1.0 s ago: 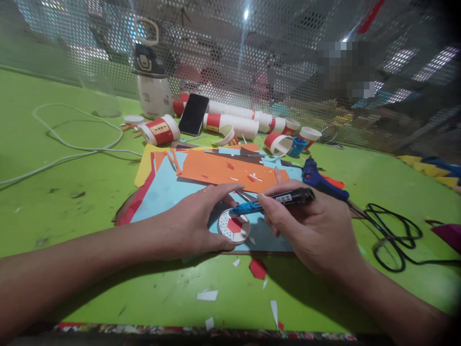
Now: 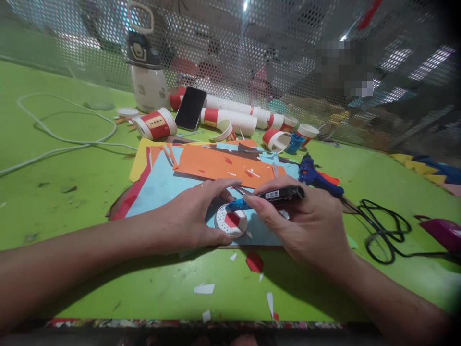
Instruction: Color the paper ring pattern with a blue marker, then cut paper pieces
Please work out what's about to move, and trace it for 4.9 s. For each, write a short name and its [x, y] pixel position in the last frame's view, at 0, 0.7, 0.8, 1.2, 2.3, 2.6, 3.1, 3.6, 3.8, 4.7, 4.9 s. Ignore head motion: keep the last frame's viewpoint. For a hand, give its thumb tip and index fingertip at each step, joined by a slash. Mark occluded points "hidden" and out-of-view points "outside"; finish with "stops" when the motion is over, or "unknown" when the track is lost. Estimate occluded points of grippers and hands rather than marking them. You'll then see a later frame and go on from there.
blue and black marker: [264, 198] [274, 195] [271, 195] [270, 196] [277, 195] [273, 197] [271, 198] [271, 200] [295, 196] [270, 196] [270, 196]
right hand: [249, 196]/[258, 207] [259, 192]/[266, 207] [257, 193]/[266, 206] [255, 193]/[264, 206] [261, 190]/[272, 206] [256, 192]/[266, 207] [256, 191]/[268, 211] [259, 192]/[274, 217] [281, 183]/[287, 206] [261, 190]/[267, 213] [260, 189]/[264, 207]

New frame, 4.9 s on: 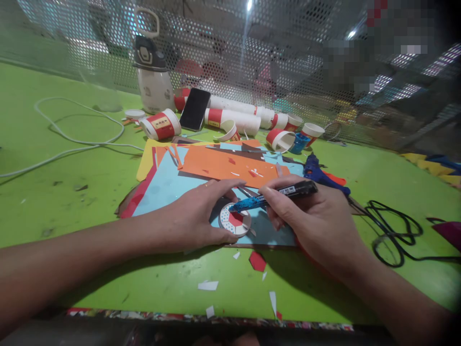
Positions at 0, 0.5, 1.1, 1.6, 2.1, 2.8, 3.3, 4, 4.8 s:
blue and black marker: [273, 196] [271, 200] [295, 185] [274, 195] [273, 196] [290, 192] [280, 195] [274, 195] [301, 194]
right hand: [264, 189]/[268, 207] [257, 201]/[257, 204] [277, 178]/[279, 195] [262, 190]/[266, 209] [260, 192]/[270, 214] [271, 187]/[276, 200] [267, 189]/[273, 206] [254, 190]/[267, 206] [287, 182]/[291, 207]

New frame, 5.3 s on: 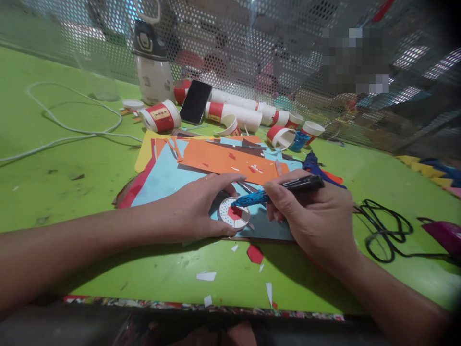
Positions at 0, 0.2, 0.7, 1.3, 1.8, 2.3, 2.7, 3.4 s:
blue and black marker: [277, 192] [275, 192] [273, 193] [273, 190] [283, 189] [277, 190] [275, 194] [307, 182]
right hand: [261, 183]/[269, 204] [259, 184]/[267, 201] [253, 188]/[263, 201] [257, 185]/[268, 209] [266, 180]/[277, 209] [261, 182]/[268, 201] [252, 190]/[269, 205] [290, 168]/[295, 191]

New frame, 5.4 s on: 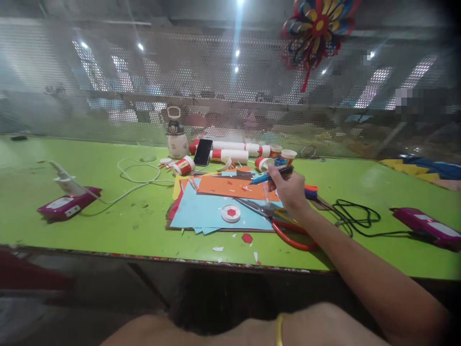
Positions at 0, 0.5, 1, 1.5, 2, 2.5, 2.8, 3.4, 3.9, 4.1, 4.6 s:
blue and black marker: [272, 175] [280, 167] [285, 161] [301, 149] [289, 150] [286, 152] [286, 155] [302, 149] [273, 169] [267, 174] [255, 187]
right hand: [268, 164]/[269, 178] [278, 159]/[276, 163] [286, 156]/[282, 158] [303, 140]/[304, 140] [286, 144]/[290, 142] [283, 149]/[287, 148] [283, 149]/[286, 149] [305, 138]/[300, 143] [279, 155]/[274, 164] [269, 164]/[270, 171] [251, 184]/[256, 194]

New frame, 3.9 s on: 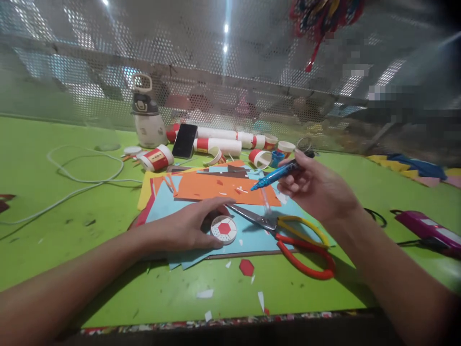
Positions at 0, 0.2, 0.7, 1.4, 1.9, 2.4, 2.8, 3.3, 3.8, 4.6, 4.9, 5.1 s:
blue and black marker: [282, 171] [276, 178] [258, 196] [248, 208] [247, 209] [246, 210] [246, 211] [250, 208] [249, 209] [248, 212] [255, 208] [255, 207]
left hand: [224, 243]/[233, 207] [228, 248]/[230, 200] stops
right hand: [292, 151]/[285, 164] [280, 165]/[281, 174] [253, 193]/[259, 206] [240, 212]/[240, 211] [238, 212]/[238, 211] [239, 213]/[237, 213] [237, 215]/[239, 216] [242, 210]/[244, 215] [240, 212]/[244, 218] [237, 215]/[243, 219] [243, 210]/[248, 213] [245, 209]/[249, 212]

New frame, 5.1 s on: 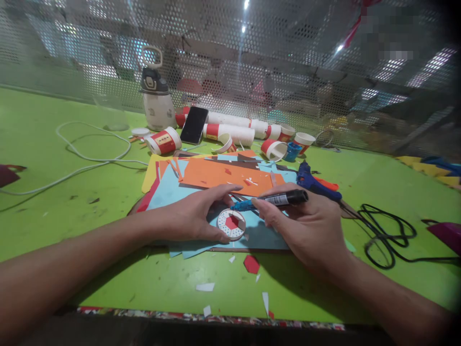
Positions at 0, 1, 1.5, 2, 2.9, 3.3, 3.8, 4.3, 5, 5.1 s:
blue and black marker: [269, 201] [262, 204] [260, 205] [273, 200] [263, 204] [262, 208] [262, 209] [276, 200] [264, 206] [263, 206]
right hand: [257, 202]/[261, 205] [249, 206]/[254, 210] [247, 204]/[256, 214] [257, 199]/[267, 212] [250, 203]/[261, 213] [250, 205]/[261, 219] [250, 206]/[266, 222] [263, 195]/[274, 215] [253, 204]/[254, 209] [251, 205]/[253, 211]

